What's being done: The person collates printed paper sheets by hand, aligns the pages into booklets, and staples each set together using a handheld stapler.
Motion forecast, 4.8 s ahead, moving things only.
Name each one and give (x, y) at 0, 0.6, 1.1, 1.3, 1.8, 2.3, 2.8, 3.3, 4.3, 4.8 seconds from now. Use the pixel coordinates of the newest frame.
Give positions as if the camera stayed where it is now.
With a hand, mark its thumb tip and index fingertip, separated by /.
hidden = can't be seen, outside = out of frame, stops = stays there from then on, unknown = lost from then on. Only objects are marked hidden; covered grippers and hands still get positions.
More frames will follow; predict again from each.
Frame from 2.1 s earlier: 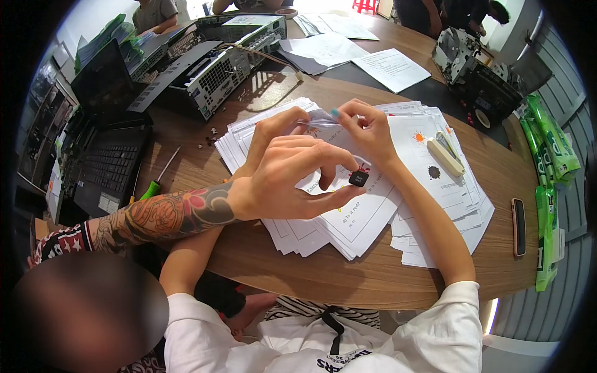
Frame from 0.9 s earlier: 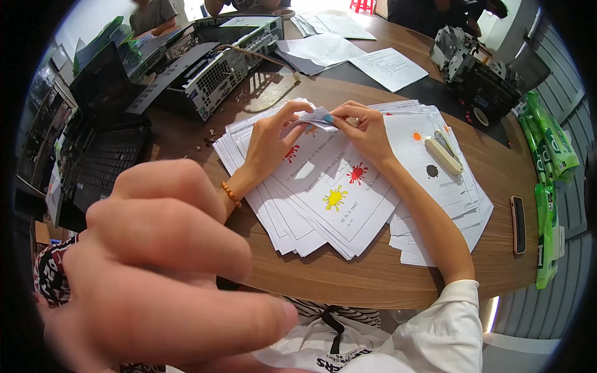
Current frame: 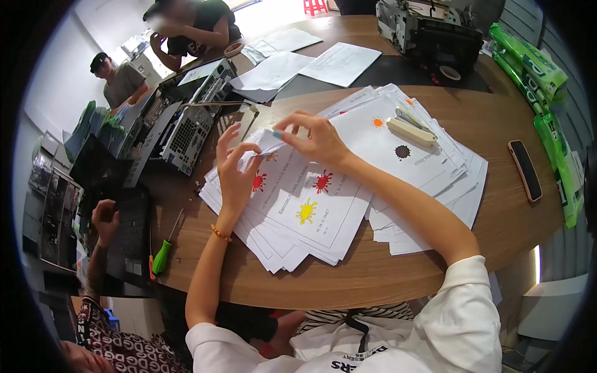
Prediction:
cream handheld stapler: (411, 130) (411, 130) (411, 130) (411, 130) (387, 119) (357, 108) (317, 142) (311, 148) (324, 137) (366, 118)
worksheet set with red and yellow paint splats: (303, 190) (297, 196) (296, 210) (299, 211) (306, 207) (307, 209) (305, 211) (307, 216) (313, 227) (351, 163)
left hand: (260, 155)/(258, 149) (254, 155)/(255, 139) (257, 152)/(261, 148) (261, 156)/(263, 146) (261, 162)/(265, 156) (262, 163)/(267, 156) (265, 161)/(269, 152) (270, 165)/(275, 155) (284, 180)/(283, 159) (252, 145)/(256, 133)
right hand: (283, 137)/(280, 134) (283, 153)/(291, 148) (281, 147)/(274, 148) (280, 151)/(277, 144) (335, 132)/(352, 109) (359, 121)/(353, 103) (322, 149)/(316, 130) (319, 157)/(319, 140) (328, 148)/(332, 138) (374, 125)/(373, 126)

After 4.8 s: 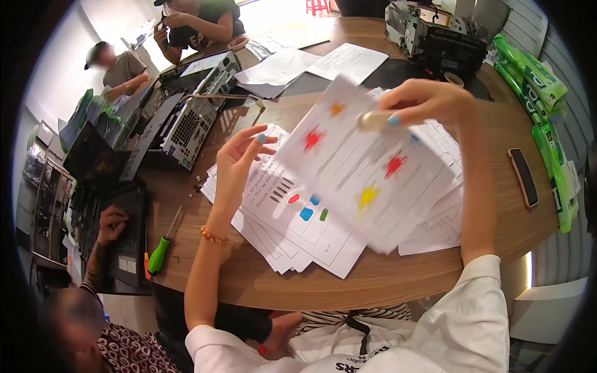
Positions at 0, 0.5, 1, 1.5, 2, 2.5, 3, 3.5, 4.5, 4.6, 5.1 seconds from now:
cream handheld stapler: (382, 119) (405, 122) (399, 135) stops
worksheet set with red and yellow paint splats: (365, 163) (393, 150) stops
worksheet set with pencils and blue bag pictures: (304, 205) (308, 202) (308, 203) (294, 203) (314, 192) (303, 204) (286, 221) (286, 216) (288, 222) (289, 220) (289, 213)
left hand: (264, 140)/(268, 128) (276, 161)/(261, 141) (279, 169)/(270, 147) (267, 154)/(265, 143) (268, 158)/(268, 149) (269, 163)/(270, 156) (265, 176)/(268, 169) (259, 168)/(262, 161) (263, 174)/(266, 167) (264, 171)/(264, 157) (264, 167)/(270, 157)
right hand: (392, 126)/(389, 128) (408, 129)/(409, 110) (317, 158)/(324, 146) (309, 156)/(316, 157) (307, 145)/(313, 140) (296, 146)/(300, 138) (295, 159)/(309, 146) (302, 138)/(304, 137) (299, 138)/(300, 135) (298, 138)/(297, 134) (288, 131)/(282, 134)

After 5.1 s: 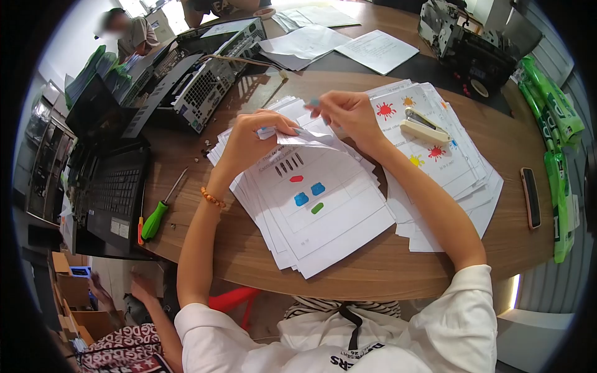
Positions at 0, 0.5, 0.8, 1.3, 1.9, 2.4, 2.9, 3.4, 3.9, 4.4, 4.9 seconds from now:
cream handheld stapler: (424, 129) (424, 129) (424, 129) (424, 129) (424, 129) (424, 129) (424, 129) (424, 129) (424, 129) (376, 101) (351, 120)
worksheet set with pencils and blue bag pictures: (307, 190) (308, 190) (308, 185) (300, 182) (303, 99) (292, 91) (303, 175) (300, 177) (308, 185) (311, 194) (312, 201)
left hand: (284, 138)/(293, 129) (283, 136)/(286, 128) (283, 128)/(288, 111) (278, 124)/(290, 89) (264, 96)/(260, 80) (255, 104)/(247, 84) (253, 104)/(257, 95) (269, 114)/(274, 101) (284, 119)/(284, 115) (289, 121)/(292, 111) (300, 126)/(304, 118)
right hand: (316, 104)/(309, 107) (323, 114)/(325, 112) (320, 107)/(317, 100) (307, 115)/(298, 108) (365, 41)/(363, 38) (342, 65)/(336, 52) (311, 130)/(304, 125) (309, 135)/(301, 124) (332, 113)/(341, 100) (382, 117)/(380, 97) (358, 132)/(355, 110)

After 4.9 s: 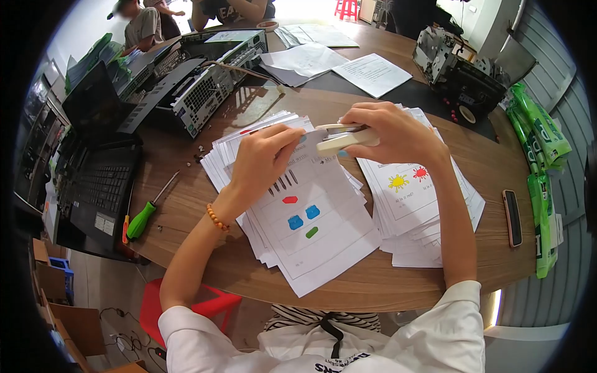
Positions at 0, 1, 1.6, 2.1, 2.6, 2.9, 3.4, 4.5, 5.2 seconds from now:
cream handheld stapler: (345, 139) (335, 142) (343, 154) (435, 130) (422, 149) stops
worksheet set with pencils and blue bag pictures: (301, 214) (303, 225) (319, 200) (401, 163) stops
worksheet set with text and table: (300, 194) (300, 194) (300, 194) (300, 194) (298, 195) (296, 197) (289, 202) (292, 202) (290, 208)
left hand: (296, 141)/(301, 134) (311, 157)/(309, 138) (289, 127)/(290, 109) (281, 127)/(278, 113) (290, 155)/(282, 130) (275, 146)/(271, 140) (269, 146)/(274, 141) (272, 140)/(281, 129) (272, 143)/(278, 131)
right hand: (350, 151)/(350, 130) (343, 155)/(344, 135) (351, 162)/(351, 162) (434, 137)/(441, 133) (335, 135)/(341, 130) (326, 130)/(326, 128) (309, 139)/(320, 138) (304, 138)/(314, 121) (310, 128)/(311, 129)

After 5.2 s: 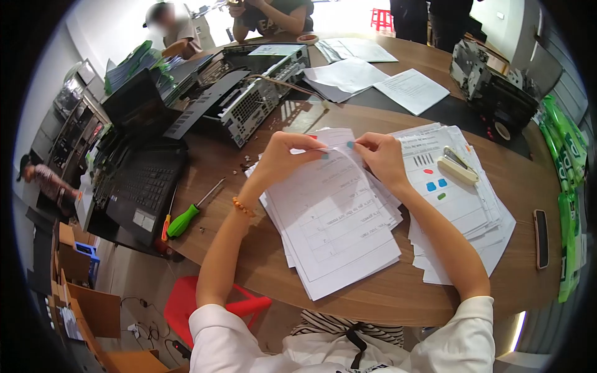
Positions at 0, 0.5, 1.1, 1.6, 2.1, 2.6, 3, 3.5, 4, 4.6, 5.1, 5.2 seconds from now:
worksheet set with text and table: (332, 221) (331, 213) (318, 237) (330, 221) (325, 221) (332, 214) (333, 203) (337, 106) (329, 103) (334, 149) (337, 179) (337, 180)
left hand: (318, 158)/(324, 147) (319, 144)/(323, 136) (317, 173)/(319, 168) (318, 157)/(321, 147) (318, 160)/(321, 155) (318, 144)/(324, 132) (319, 139)/(308, 106) (306, 126)/(296, 104) (293, 133)/(286, 115) (261, 102)/(287, 100) (305, 137)/(309, 136) (307, 134)/(309, 133)
right hand: (354, 144)/(355, 145) (345, 149)/(344, 148) (346, 158)/(355, 152) (356, 148)/(358, 145) (355, 133)/(353, 131) (349, 151)/(343, 142) (342, 144)/(343, 144) (388, 96)/(382, 88) (374, 122)/(366, 114) (383, 126)/(376, 116) (357, 162)/(358, 152) (357, 161)/(359, 150)

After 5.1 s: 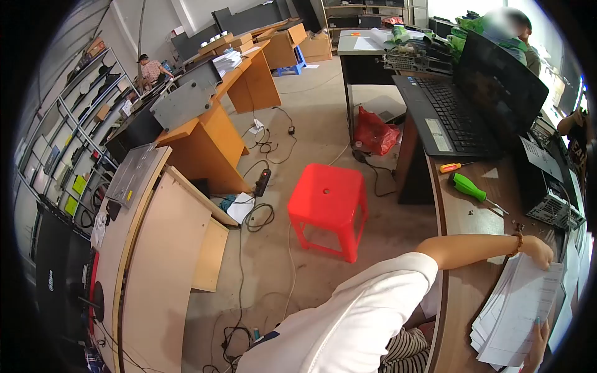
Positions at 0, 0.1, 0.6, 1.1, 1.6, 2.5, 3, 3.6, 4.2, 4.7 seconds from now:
cream handheld stapler: hidden hidden hidden hidden hidden (552, 323) (549, 324) (548, 320) (529, 346) hidden
worksheet set with text and table: (524, 312) (524, 312) (510, 322) (508, 321) (506, 324) (516, 326) (515, 331) (512, 336) (518, 333) hidden
left hand: (543, 270)/(541, 270) (545, 270)/(543, 269) (539, 284)/(535, 284) (545, 283)/(549, 281) (541, 281)/(545, 277) (553, 288)/(559, 290) (551, 297)/(556, 300) (545, 314)/(555, 308) (553, 292)/(557, 289) (559, 281)/(557, 282)
right hand: (536, 322)/(537, 316) (537, 321)/(538, 316) (540, 316)/(545, 309) stops

